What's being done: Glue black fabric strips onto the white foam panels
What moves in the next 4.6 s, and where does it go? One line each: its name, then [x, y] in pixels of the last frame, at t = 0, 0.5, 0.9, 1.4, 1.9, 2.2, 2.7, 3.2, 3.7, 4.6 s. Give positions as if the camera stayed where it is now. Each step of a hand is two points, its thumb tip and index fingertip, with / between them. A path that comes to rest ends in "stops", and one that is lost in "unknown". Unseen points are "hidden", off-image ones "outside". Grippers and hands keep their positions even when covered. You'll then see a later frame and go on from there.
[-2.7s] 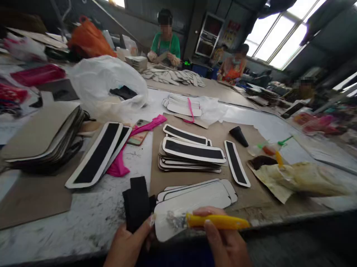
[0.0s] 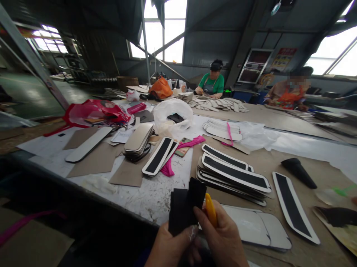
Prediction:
yellow-handled glue brush: [211, 214] [213, 209] [220, 204] [245, 215] [211, 233] [216, 228] [259, 235] [211, 208] [209, 207] [209, 201]
bunch of black fabric strips: [184, 210] [178, 204] [170, 204] [146, 201] [158, 211] [162, 212] [161, 201] [173, 195] [175, 195] [174, 192]
black fabric strip: hidden hidden [190, 216] [191, 233] [186, 232] [196, 234] [231, 242] [215, 224] [215, 223] [217, 219]
left hand: [201, 224]/[199, 240] [191, 215]/[194, 221] [179, 205]/[187, 209] [160, 198]/[162, 199] [180, 217]/[166, 246] [179, 217]/[172, 247] [177, 202]/[178, 213] [185, 204]/[180, 221] [186, 206]/[183, 223] [184, 202]/[182, 218]
right hand: [194, 208]/[200, 217] [196, 202]/[196, 198] [203, 197]/[204, 187] [220, 211]/[217, 194] [193, 234]/[190, 233] [200, 223]/[205, 238] [232, 234]/[238, 254] [203, 207]/[206, 216] [203, 206]/[206, 216] [202, 207]/[209, 212]

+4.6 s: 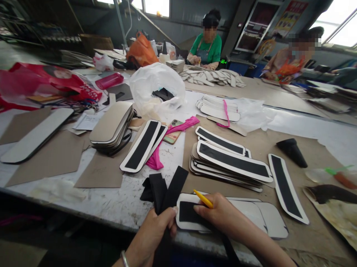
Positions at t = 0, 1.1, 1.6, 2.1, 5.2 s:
yellow-handled glue brush: [206, 201] [266, 221] [266, 221] [288, 230] hidden
bunch of black fabric strips: [163, 196] [171, 197] [171, 197] [171, 197] [153, 178]
white foam panel: [220, 214] [220, 221] [220, 223] [220, 224] [214, 207]
black fabric strip: [216, 224] [212, 220] [211, 220] [218, 224] [213, 207]
left hand: [176, 207]/[173, 231] [188, 213]/[177, 241] unknown
right hand: [198, 208]/[206, 215] [261, 223]/[263, 228] [260, 222]/[260, 226] [280, 224]/[278, 236] unknown

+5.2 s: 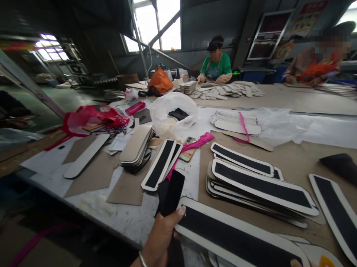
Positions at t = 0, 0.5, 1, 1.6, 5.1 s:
bunch of black fabric strips: [169, 199] [128, 196] [158, 207] [197, 218] [187, 230]
white foam panel: [237, 241] [190, 185] [162, 167] stops
black fabric strip: [237, 241] [190, 185] [162, 167] stops
left hand: [187, 207]/[183, 213] [147, 193]/[145, 196] [177, 221]/[172, 237] [215, 243]/[209, 259] [206, 250]/outside

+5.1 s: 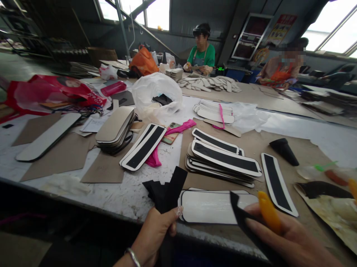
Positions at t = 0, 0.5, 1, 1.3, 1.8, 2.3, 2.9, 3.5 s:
yellow-handled glue brush: [270, 215] [209, 197] [206, 198] [241, 208] [251, 202] [247, 200] [271, 200] [270, 209]
bunch of black fabric strips: [166, 194] [168, 187] [173, 189] [173, 192] [174, 191] [175, 191] [177, 191] [162, 194]
black fabric strip: [254, 234] [219, 217] [221, 217] [220, 216] [214, 211] [211, 210] [222, 209] [219, 209]
left hand: [182, 205]/[178, 222] [182, 197]/[174, 216] [189, 202]/[180, 217] [189, 203]/[178, 217] [194, 203]/[177, 229] [191, 203]/[175, 228] [193, 204]/[180, 228] [181, 204]/[178, 226]
right hand: [247, 222]/[241, 219] [205, 206]/[210, 211] [205, 204]/[207, 210] [236, 213]/[238, 219] [252, 203]/[254, 207] [249, 201]/[252, 205] [267, 199]/[268, 208] [258, 209]/[258, 211]

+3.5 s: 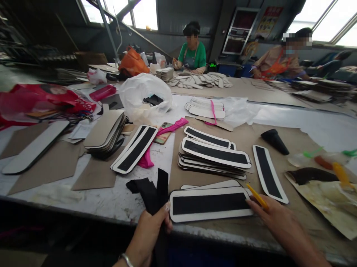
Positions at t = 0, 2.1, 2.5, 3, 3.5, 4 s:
yellow-handled glue brush: [259, 198] [286, 205] [206, 201] [252, 206] [223, 230] [202, 211]
bunch of black fabric strips: [152, 194] [135, 186] [152, 188] stops
white foam panel: [211, 204] [147, 150] stops
black fabric strip: [211, 203] [147, 150] stops
left hand: [171, 202]/[168, 224] [157, 192]/[153, 209] [170, 201]/[165, 215] [169, 203]/[165, 223] [172, 205]/[166, 225] [170, 203]/[166, 222]
right hand: [248, 199]/[249, 201] [285, 193]/[261, 196] [192, 194]/[192, 201] [236, 197]/[239, 200] [212, 217]/[208, 208] [190, 207]/[187, 206]

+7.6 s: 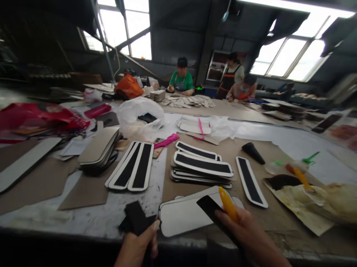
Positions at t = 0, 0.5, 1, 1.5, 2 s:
yellow-handled glue brush: [229, 205] [186, 207] [179, 204] [176, 204] [223, 201]
bunch of black fabric strips: hidden [140, 217] [145, 210] [148, 205] [148, 205]
black fabric strip: [223, 220] [196, 226] [196, 220] stops
right hand: [213, 212]/[222, 223] [184, 221]/[192, 223] [179, 215]/[185, 218] [179, 215]/[184, 218] [223, 206]/[221, 208]

